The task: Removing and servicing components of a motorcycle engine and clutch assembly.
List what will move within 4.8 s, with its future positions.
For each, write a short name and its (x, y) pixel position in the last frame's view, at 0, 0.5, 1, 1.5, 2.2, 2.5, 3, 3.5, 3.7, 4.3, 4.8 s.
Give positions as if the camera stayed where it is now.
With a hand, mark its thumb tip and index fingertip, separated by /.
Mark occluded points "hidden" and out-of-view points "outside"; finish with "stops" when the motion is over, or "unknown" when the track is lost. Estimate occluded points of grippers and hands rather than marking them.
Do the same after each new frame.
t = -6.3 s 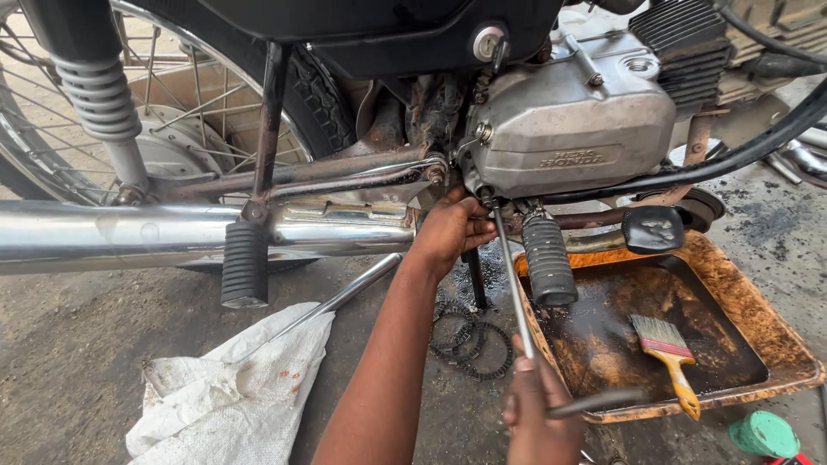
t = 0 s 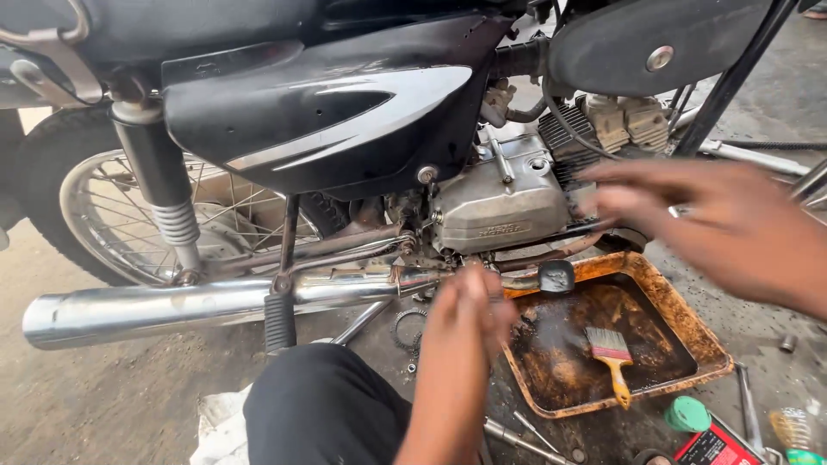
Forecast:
left hand: (459, 289)/(457, 285) (419, 233)/(418, 232) (417, 240)/(421, 231) (419, 239)/(428, 244) (416, 223)/(425, 225) (418, 223)/(425, 232) (424, 218)/(433, 224) (425, 218)/(425, 225) (426, 226)/(424, 231) (433, 220)/(429, 218) (435, 219)/(423, 209)
right hand: (622, 203)/(607, 170) (482, 214)/(475, 217) (443, 213)/(439, 215) (424, 226)/(423, 211) (455, 195)/(466, 185) (430, 200)/(453, 194) (436, 191)/(448, 188) (435, 196)/(445, 193) (434, 196)/(446, 197) (436, 201)/(447, 193) (440, 197)/(453, 192)

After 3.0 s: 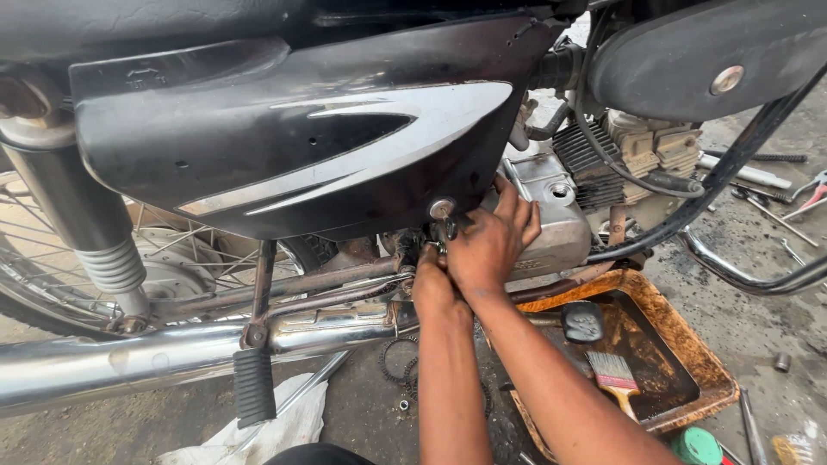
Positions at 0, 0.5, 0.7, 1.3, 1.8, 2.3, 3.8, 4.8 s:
left hand: (427, 246)/(439, 254) (429, 246)/(426, 251) (426, 251)/(423, 256) (436, 246)/(429, 242) (436, 244)/(421, 231) (431, 235)/(434, 230) (431, 233)/(441, 226) (432, 223)/(438, 238)
right hand: (448, 220)/(461, 216) (446, 226)/(457, 222) (444, 226)/(457, 226) (448, 232)/(459, 221) (454, 228)/(468, 221) (458, 230)/(468, 224) (443, 218)/(442, 224) (482, 222)/(452, 216)

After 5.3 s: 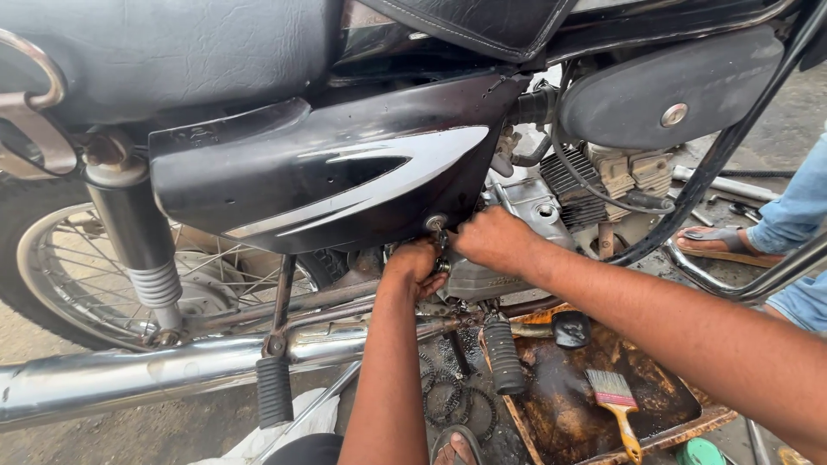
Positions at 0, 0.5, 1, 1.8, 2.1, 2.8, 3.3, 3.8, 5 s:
left hand: (438, 242)/(445, 245) (436, 244)/(440, 239) (429, 260)/(437, 265) (433, 256)/(427, 248) (435, 254)/(430, 241) (432, 245)/(425, 239) (430, 241)/(422, 238) (436, 248)/(428, 245) (431, 254)/(426, 250)
right hand: (475, 242)/(472, 238) (465, 241)/(460, 236) (471, 239)/(474, 239) (470, 241)/(461, 236) (455, 241)/(445, 233) (450, 240)/(444, 232) (447, 237)/(447, 235) (453, 242)/(441, 237) (452, 241)/(441, 233)

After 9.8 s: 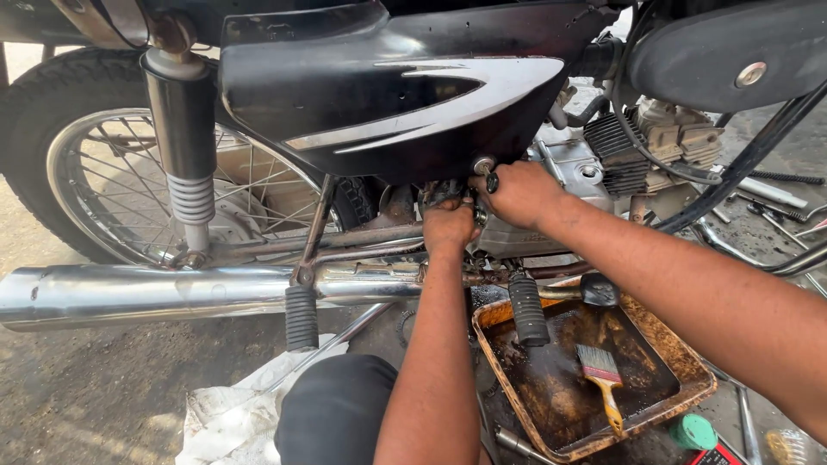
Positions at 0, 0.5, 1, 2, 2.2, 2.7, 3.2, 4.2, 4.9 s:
left hand: (472, 197)/(467, 202) (474, 202)/(453, 201) (477, 205)/(458, 197) (456, 200)/(459, 213) (449, 204)/(453, 218) (446, 220)/(449, 222) (465, 211)/(457, 219) (486, 207)/(462, 219) (484, 208)/(461, 214)
right hand: (484, 191)/(478, 189) (495, 195)/(480, 182) (491, 194)/(479, 187) (490, 231)/(476, 237) (483, 229)/(469, 232) (487, 228)/(480, 233) (494, 230)/(477, 215) (486, 236)/(482, 249) (514, 200)/(524, 188)

